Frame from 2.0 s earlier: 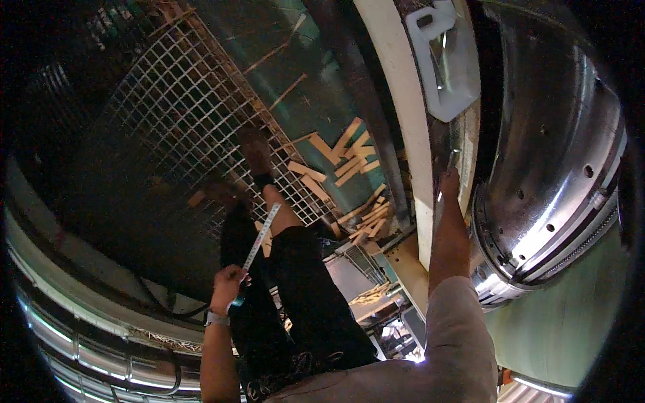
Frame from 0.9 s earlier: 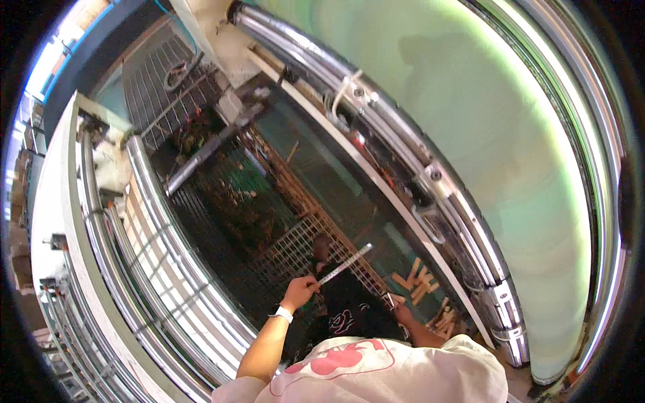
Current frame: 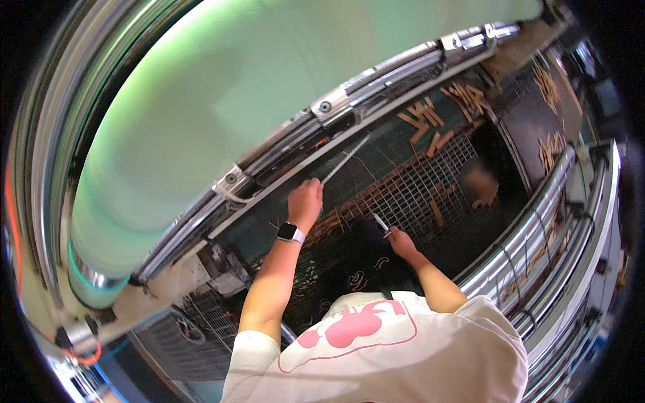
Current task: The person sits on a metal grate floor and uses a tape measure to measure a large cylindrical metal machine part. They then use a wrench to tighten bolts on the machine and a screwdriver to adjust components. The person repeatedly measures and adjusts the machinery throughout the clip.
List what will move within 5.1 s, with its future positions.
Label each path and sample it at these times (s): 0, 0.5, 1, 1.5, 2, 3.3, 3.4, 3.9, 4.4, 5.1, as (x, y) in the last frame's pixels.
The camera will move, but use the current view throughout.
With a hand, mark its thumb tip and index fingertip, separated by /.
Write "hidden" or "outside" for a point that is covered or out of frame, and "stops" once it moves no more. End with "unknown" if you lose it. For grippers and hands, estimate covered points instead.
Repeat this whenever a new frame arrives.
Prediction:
teal tape measure: (337, 168) (325, 150) (314, 163) (245, 213) (244, 206) (238, 211) (240, 210) (241, 207) (238, 213) (220, 232)
large silver hex key: (381, 223) (381, 224) (375, 241) (289, 209) (262, 202) (243, 207) (256, 200) (260, 194) (258, 195) (248, 208)
small hex key: (388, 234) (385, 237) (376, 254) (294, 226) (262, 202) (242, 208) (257, 207) (262, 202) (256, 201) (248, 200)
left hand: (322, 185)/(316, 188) (312, 163)/(307, 167) (297, 179)/(293, 183) (231, 226)/(230, 226) (231, 217)/(231, 215) (227, 218)/(227, 217) (227, 219)/(228, 218) (228, 218)/(229, 217) (228, 222)/(226, 222) (223, 216)/(219, 217)
right hand: (388, 235)/(390, 233) (386, 236)/(388, 236) (375, 252)/(378, 254) (290, 224)/(289, 225) (257, 203)/(256, 205) (238, 208)/(240, 210) (249, 204)/(252, 207) (254, 201)/(258, 203) (255, 204)/(259, 208) (239, 199)/(244, 204)

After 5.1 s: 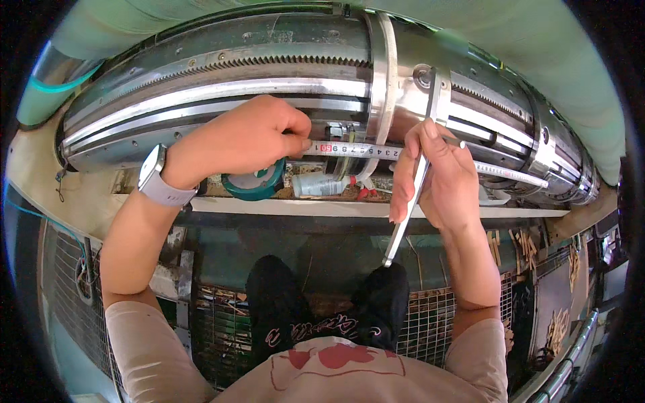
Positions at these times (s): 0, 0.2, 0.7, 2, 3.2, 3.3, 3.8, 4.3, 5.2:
teal tape measure: (254, 179) (253, 181) (251, 178) (254, 174) (255, 173) (260, 187) (357, 215) (369, 203) hidden
large silver hex key: (420, 166) (427, 168) (449, 164) (456, 161) (443, 175) stops
small hex key: (453, 142) (457, 147) (438, 236) (447, 234) (406, 257) (404, 258) (412, 232) (460, 230) (404, 204)
left hand: (304, 151)/(287, 148) (300, 146)/(284, 144) (297, 145)/(282, 146) (304, 142)/(285, 144) (303, 140)/(285, 141) (312, 154)/(292, 148) (346, 230)/(336, 218) (350, 208)/(339, 204) (283, 205)/(269, 194)
right hand: (436, 122)/(415, 150) (440, 123)/(423, 153) (455, 128)/(443, 158) (459, 125)/(452, 159) (418, 236)/(422, 227) (404, 260)/(409, 254) (435, 222)/(430, 221) (476, 228)/(461, 240) (395, 207)/(399, 201)

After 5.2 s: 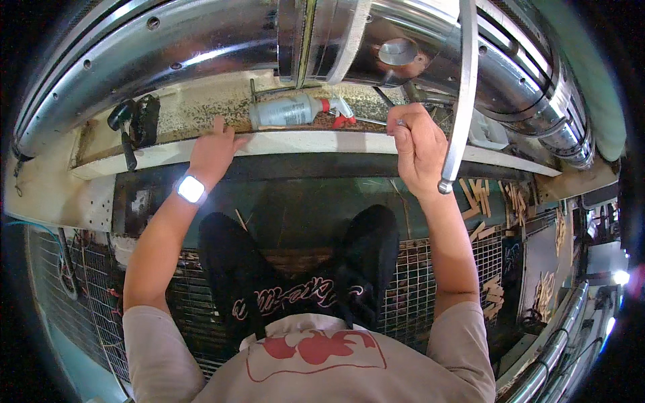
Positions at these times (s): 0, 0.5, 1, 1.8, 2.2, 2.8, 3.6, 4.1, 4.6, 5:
small hex key: (400, 124) (397, 131) (423, 126) (399, 109) (406, 115) (417, 124) (411, 116) (407, 112) (378, 89) (371, 95)
left hand: (243, 144)/(226, 134) (249, 138)/(231, 136) (250, 138)/(235, 135) (252, 139)/(236, 134) (253, 135)/(237, 133) (246, 134)/(232, 130) (242, 134)/(228, 129) stops
right hand: (387, 128)/(392, 120) (409, 134)/(387, 112) (442, 104)/(414, 120) (384, 106)/(386, 111) (431, 104)/(413, 104) (430, 112)/(420, 106) (387, 132)/(408, 138) (388, 118)/(386, 106) (386, 98)/(389, 105) (378, 102)/(379, 114)

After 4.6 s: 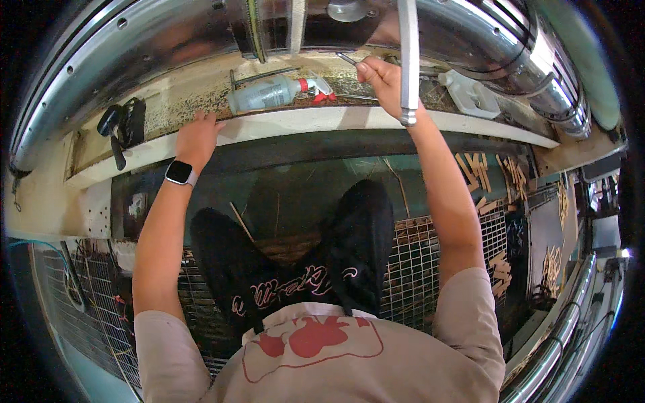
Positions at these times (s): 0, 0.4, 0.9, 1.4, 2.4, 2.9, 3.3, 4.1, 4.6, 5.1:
small hex key: (349, 60) (344, 68) (321, 94) (323, 95) (350, 57) (357, 57) (348, 61) (343, 97) (354, 93) (381, 88)
left hand: (221, 124)/(209, 123) (220, 127)/(208, 125) (225, 138)/(217, 137) (223, 126)/(211, 123) (229, 123)/(217, 120) (227, 124)/(215, 123) (227, 126)/(215, 124) (227, 135)/(219, 133) (224, 128)/(213, 126) (228, 123)/(216, 122)
right hand: (358, 68)/(363, 76) (351, 73)/(354, 86) (345, 74)/(306, 85) (339, 67)/(323, 75) (350, 57)/(346, 72) (351, 58)/(350, 69) (347, 63)/(343, 72) (343, 94)/(351, 119) (345, 66)/(339, 82) (382, 74)/(365, 94)

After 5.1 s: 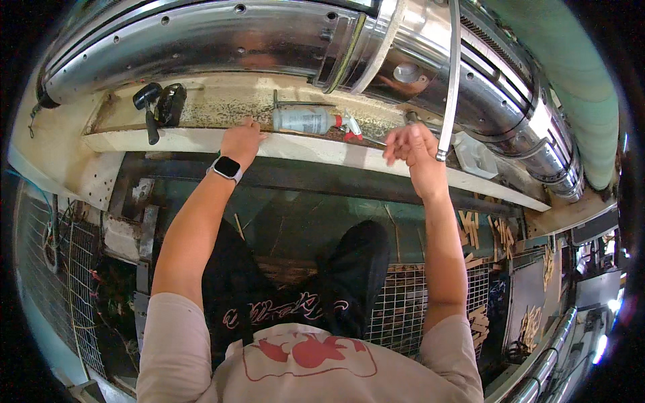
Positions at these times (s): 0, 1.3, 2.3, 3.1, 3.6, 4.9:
small hex key: (411, 136) hidden hidden hidden (389, 119) (357, 125)
left hand: (263, 136)/(252, 132) (267, 135)/(261, 133) (266, 102)/(261, 101) (277, 125)/(279, 129) (260, 142)/(250, 132) (254, 143)/(247, 128)
right hand: (415, 125)/(398, 139) (412, 111)/(398, 111) (349, 89)/(357, 83) (407, 127)/(403, 106) (406, 107)/(388, 110) (370, 128)/(356, 113)

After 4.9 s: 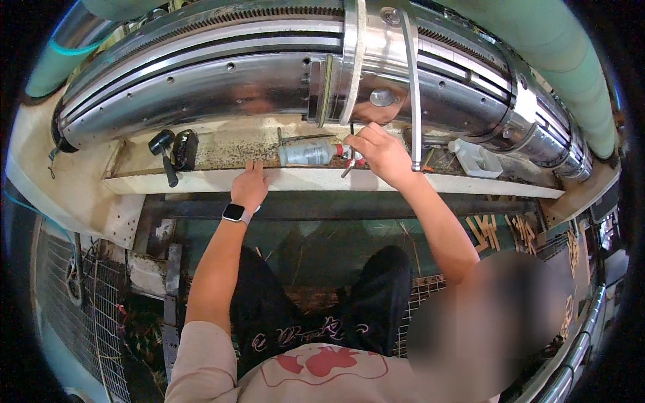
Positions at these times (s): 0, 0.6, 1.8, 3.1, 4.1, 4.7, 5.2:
small hex key: (352, 151) (368, 136) (367, 146) (358, 143) (365, 129) (363, 133) (373, 146)
left hand: (266, 179)/(258, 166) (272, 172)/(257, 170) (274, 179)/(262, 178) (274, 172)/(260, 168) (276, 170)/(263, 167) (273, 173)/(261, 170) (277, 181)/(264, 179)
right hand: (364, 152)/(349, 141) (377, 144)/(380, 145) (368, 151)/(369, 163) (362, 153)/(356, 161) (370, 135)/(374, 141) (360, 143)/(372, 154) (370, 146)/(383, 162)

